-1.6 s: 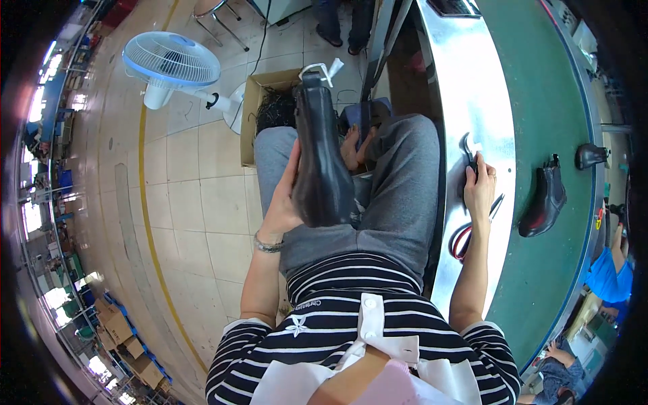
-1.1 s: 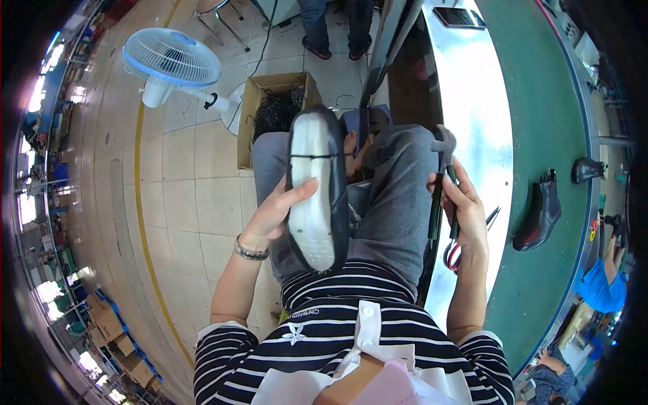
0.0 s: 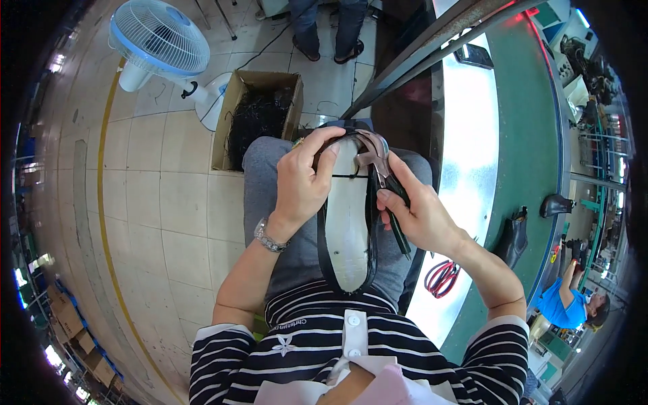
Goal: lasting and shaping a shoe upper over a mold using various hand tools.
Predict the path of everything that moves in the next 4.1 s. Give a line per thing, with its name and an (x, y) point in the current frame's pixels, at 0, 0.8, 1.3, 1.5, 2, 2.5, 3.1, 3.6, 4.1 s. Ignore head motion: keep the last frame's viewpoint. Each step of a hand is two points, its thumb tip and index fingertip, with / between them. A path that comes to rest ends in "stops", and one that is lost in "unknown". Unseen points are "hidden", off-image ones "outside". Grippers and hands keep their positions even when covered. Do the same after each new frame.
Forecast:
green-handled lasting pliers: (385, 182) (370, 147) (387, 135) (378, 164) (463, 211) (462, 218) stops
red-handled scissors: (444, 274) (444, 274) (444, 274) (444, 274) (444, 274) (449, 268) (453, 286) (392, 261) (429, 289)
left hand: (332, 146)/(337, 130) (328, 146)/(338, 137) (329, 148)/(318, 129) (326, 146)/(314, 127) outside (408, 401)/(438, 399) (353, 166)/(349, 152) (341, 164)/(333, 164) (339, 164)/(336, 163)
right hand: (384, 194)/(382, 151) (377, 169)/(374, 117) (380, 163)/(375, 100) (381, 180)/(370, 127) (450, 221)/(471, 204) (438, 279)/(450, 276) (454, 301)/(433, 269) (394, 242)/(366, 269) (414, 270)/(411, 269)

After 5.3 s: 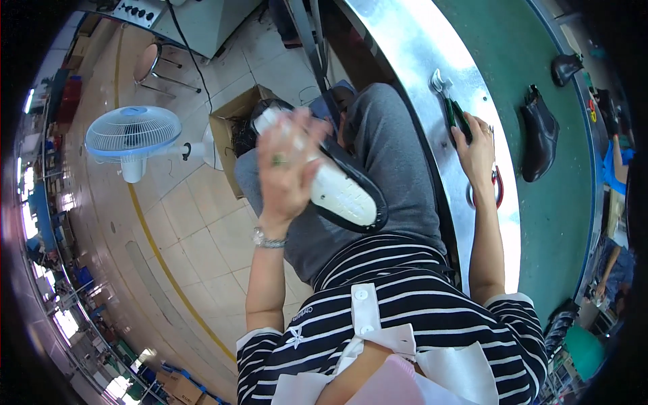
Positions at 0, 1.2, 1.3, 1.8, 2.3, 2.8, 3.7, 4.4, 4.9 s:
black ankle boot on last: (329, 174) (331, 87) (338, 86) (339, 92) (340, 89) (345, 88) (323, 100) (332, 94) (331, 92)
green-handled lasting pliers: (452, 107) (387, 81) (378, 78) (386, 59) (379, 56) (379, 53) (354, 60) (337, 69) (299, 64)
left hand: (321, 159)/(315, 124) (349, 115)/(312, 60) (349, 115)/(321, 58) (349, 114)/(331, 71) (353, 111)/(333, 71) (357, 111)/(334, 72) (358, 108)/(337, 75) (335, 118)/(317, 76) (333, 112)/(318, 82)
right hand: (457, 129)/(468, 114) (364, 92)/(344, 71) (373, 98)/(359, 68) (393, 79)/(364, 45) (381, 71)/(369, 38) (383, 74)/(372, 39) (380, 82)/(369, 45) (379, 89)/(354, 48) (360, 94)/(317, 48)

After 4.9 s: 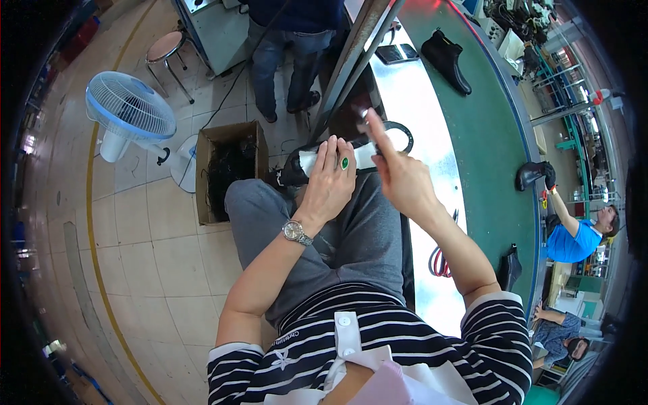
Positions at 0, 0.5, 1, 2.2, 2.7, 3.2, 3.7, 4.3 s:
black ankle boot on last: (354, 157) (345, 158) (342, 157) (344, 176) (289, 217) (311, 218) (314, 215) (313, 229)
green-handled lasting pliers: (371, 132) (360, 142) (351, 150) (381, 140) (328, 219) (313, 233) (325, 234) (298, 168)
left hand: (344, 174)/(346, 145) (327, 173)/(320, 134) (325, 173)/(320, 147) (323, 201)/(291, 133) (261, 214)/(256, 214) (295, 243)/(286, 227) (297, 207)/(304, 190) (305, 210)/(297, 183)
right hand: (380, 167)/(367, 119) (373, 165)/(358, 117) (362, 167)/(347, 123) (389, 161)/(387, 130) (339, 235)/(320, 201) (345, 248)/(311, 221) (350, 250)/(316, 222) (325, 182)/(297, 150)

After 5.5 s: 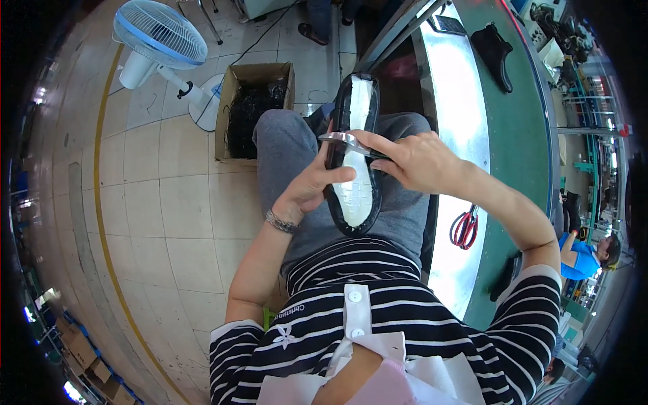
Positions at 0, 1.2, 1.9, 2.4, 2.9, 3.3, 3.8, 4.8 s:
black ankle boot on last: (354, 157) (352, 145) (347, 149) (349, 152) (347, 154) (341, 168) (338, 159) (349, 180)
green-handled lasting pliers: (356, 145) (333, 163) (338, 172) (328, 207) (340, 233) (332, 97) (422, 132) (446, 158)
left hand: (354, 173)/(341, 130) (352, 186)/(348, 155) (333, 191)/(346, 171) (335, 193)/(336, 178) (359, 227)/(358, 206) (364, 227)/(360, 202) (350, 135)/(347, 127) (360, 228)/(347, 152)
right hand: (377, 163)/(353, 129) (391, 177)/(339, 149) (368, 192)/(336, 155) (367, 207)/(331, 178) (374, 235)/(331, 220) (367, 139)/(350, 83) (413, 149)/(426, 116) (436, 174)/(447, 154)

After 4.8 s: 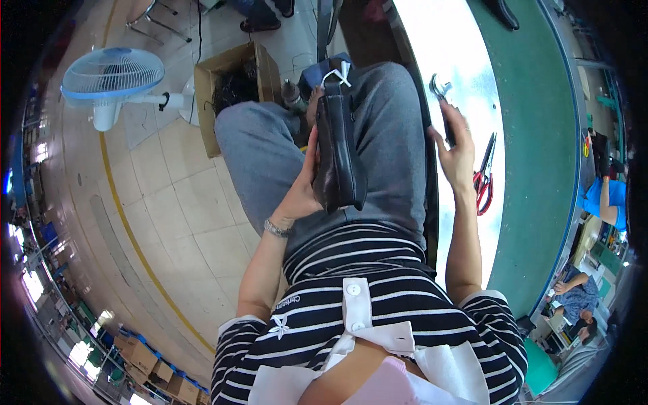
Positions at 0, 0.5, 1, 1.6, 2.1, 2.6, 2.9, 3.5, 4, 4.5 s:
black ankle boot on last: (337, 150) (394, 103) (535, 127) (541, 146) stops
black ankle boot on last: (503, 12) (503, 12) (503, 12) outside outside (529, 6) (437, 113) (290, 134) (286, 153) (303, 132)
green-handled lasting pliers: (444, 106) (449, 118) (449, 118) (449, 118) (449, 118) (449, 118) (449, 118) (446, 107) (446, 106) (332, 85)
left hand: (345, 211)/(312, 130) (367, 188)/(333, 88) (301, 175)/(313, 145) (297, 146)/(307, 130) (309, 149)/(316, 133) (393, 138)/(382, 63) (384, 188)/(368, 67) (310, 202)/(285, 152) (270, 136)/(282, 125) (284, 74)/(266, 58)
right hand: (432, 130)/(442, 104) (414, 182)/(415, 147) (525, 137)/(526, 138) outside outside unknown

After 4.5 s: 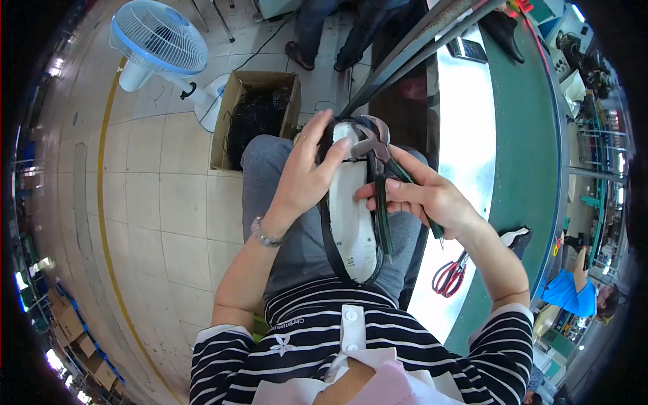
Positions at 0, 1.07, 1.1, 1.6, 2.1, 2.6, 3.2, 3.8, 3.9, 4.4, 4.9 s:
black ankle boot on last: (350, 202) (348, 201) (347, 201) (342, 201) (345, 203) (346, 208) (344, 210) (345, 210) (345, 208) (344, 210) (353, 217)
green-handled lasting pliers: (383, 170) (391, 153) (390, 154) (377, 139) (388, 106) (386, 142) (451, 214) stops
red-handled scissors: (453, 272) (453, 272) (453, 272) (453, 272) (453, 272) (453, 272) (453, 269) (447, 268) (414, 266) (375, 238) (445, 257)
left hand: (344, 141)/(329, 113) (346, 124)/(352, 116) (347, 124)/(352, 116) (342, 129)/(346, 118) (342, 132)/(345, 113) (331, 184)/(306, 135) (326, 166)/(306, 159) (336, 213)/(318, 175) (332, 209)/(319, 179) (336, 207)/(319, 179) (358, 164)/(358, 154)
right hand: (389, 181)/(378, 145) (404, 185)/(392, 146) (404, 185)/(393, 146) (390, 161)/(385, 104) (385, 153)/(405, 94) (387, 169)/(397, 118) (453, 254)/(466, 247) (438, 292)/(428, 262) (430, 312)/(392, 272) (375, 242)/(369, 265) (441, 256)/(441, 252)

